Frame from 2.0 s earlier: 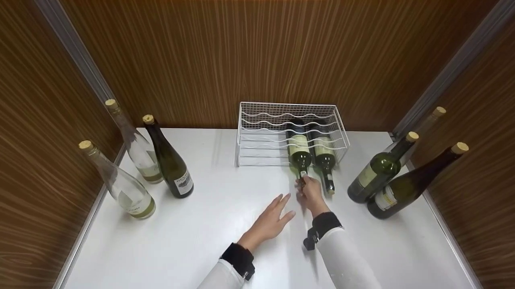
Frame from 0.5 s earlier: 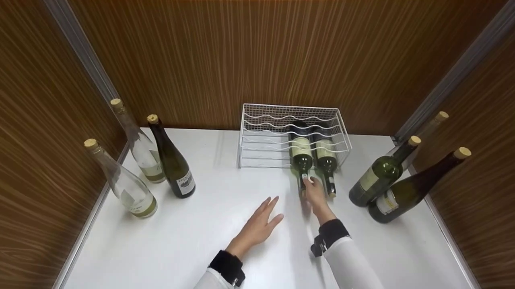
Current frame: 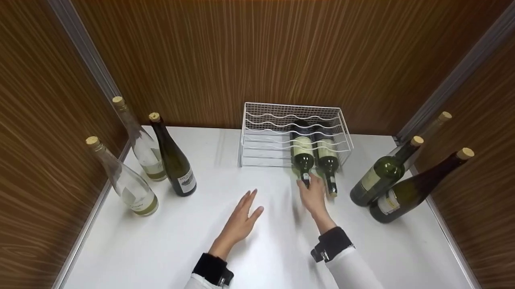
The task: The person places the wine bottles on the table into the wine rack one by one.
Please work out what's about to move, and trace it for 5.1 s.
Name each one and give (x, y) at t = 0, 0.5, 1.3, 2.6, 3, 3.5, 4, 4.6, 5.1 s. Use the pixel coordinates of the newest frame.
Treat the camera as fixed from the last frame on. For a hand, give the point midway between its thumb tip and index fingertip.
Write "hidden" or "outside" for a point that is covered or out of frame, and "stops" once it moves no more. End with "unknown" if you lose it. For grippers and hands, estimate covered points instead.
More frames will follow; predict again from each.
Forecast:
slender dark olive wine bottle with white label: (175, 162) (175, 162) (175, 162) (174, 161) (174, 161) (175, 161) (182, 162) (202, 169) (214, 180)
left hand: (263, 195) (244, 191) (208, 188) (179, 158) (181, 154) (182, 153) (191, 155) (212, 165) (224, 176)
right hand: (309, 174) (288, 180) (260, 187) (252, 187) (251, 187) (249, 187) (250, 186) (253, 183) (246, 180)

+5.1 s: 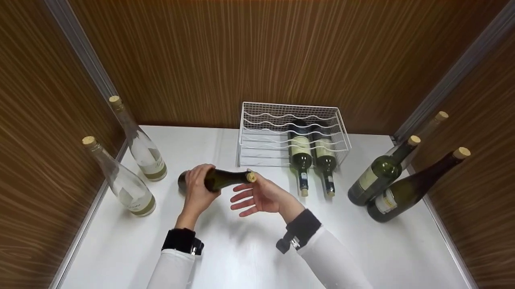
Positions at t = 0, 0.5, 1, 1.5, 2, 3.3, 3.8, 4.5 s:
slender dark olive wine bottle with white label: (212, 180) (217, 186) (223, 196) (224, 200) (229, 195) (257, 199) (273, 193) (278, 180)
left hand: (222, 176) (226, 183) (232, 196) (236, 203) (235, 196) (243, 195) (249, 197) (255, 196)
right hand: (244, 180) (240, 184) (244, 206) (253, 221) (254, 220) (275, 237) (284, 230) (284, 215)

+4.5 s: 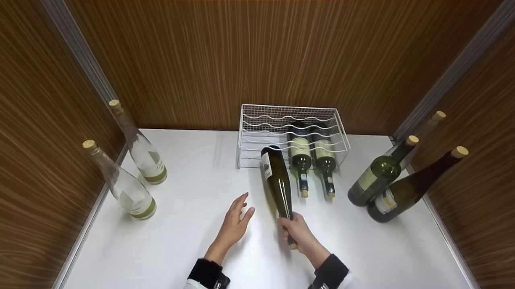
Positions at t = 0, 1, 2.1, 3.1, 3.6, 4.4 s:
slender dark olive wine bottle with white label: (278, 181) (277, 168) (276, 160) (276, 156) stops
right hand: (284, 217) (278, 200) (274, 190) (279, 189) (281, 186) (281, 185)

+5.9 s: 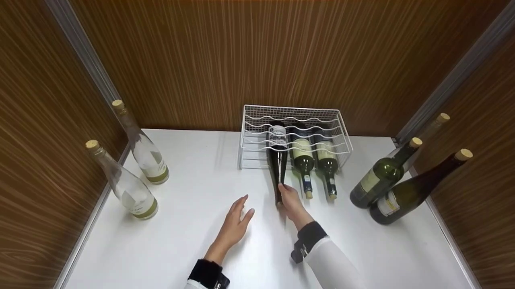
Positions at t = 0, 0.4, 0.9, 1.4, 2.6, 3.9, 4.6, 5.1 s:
clear wine bottle with white and gold label: (128, 187) (128, 187) (128, 187) (128, 187) (128, 187) (156, 186) (191, 190) (203, 198)
left hand: (255, 199) (242, 197) (219, 196) (190, 198) (137, 190) (162, 185) (190, 191) (203, 196)
right hand: (285, 183) (287, 178) (271, 179) (259, 184) (256, 186) (242, 184) stops

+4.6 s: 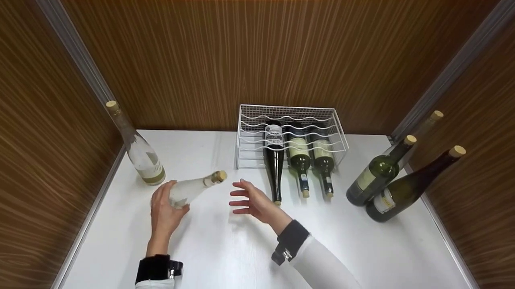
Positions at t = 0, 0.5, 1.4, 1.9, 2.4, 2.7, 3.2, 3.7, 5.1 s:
clear wine bottle with white and gold label: (188, 191) (199, 198) (208, 208) (210, 208) (211, 205) (213, 200) (226, 193) (240, 200) (257, 178)
left hand: (187, 192) (200, 196) (210, 205) (212, 204) (208, 200) (210, 198) (219, 193) (232, 196) (238, 199)
right hand: (241, 181) (240, 184) (241, 210) (242, 215) (242, 222) (242, 223) (248, 221) (253, 232) (261, 208)

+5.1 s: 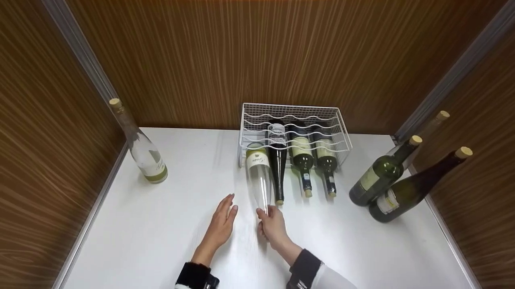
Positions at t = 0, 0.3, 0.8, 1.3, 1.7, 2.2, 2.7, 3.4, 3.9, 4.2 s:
clear wine bottle with white and gold label: (260, 177) (258, 167) (257, 159) (254, 156) (253, 154) stops
right hand: (263, 207) (264, 197) (262, 187) (258, 181) (258, 181) (258, 178) (259, 176) (258, 177) (263, 176) (262, 179)

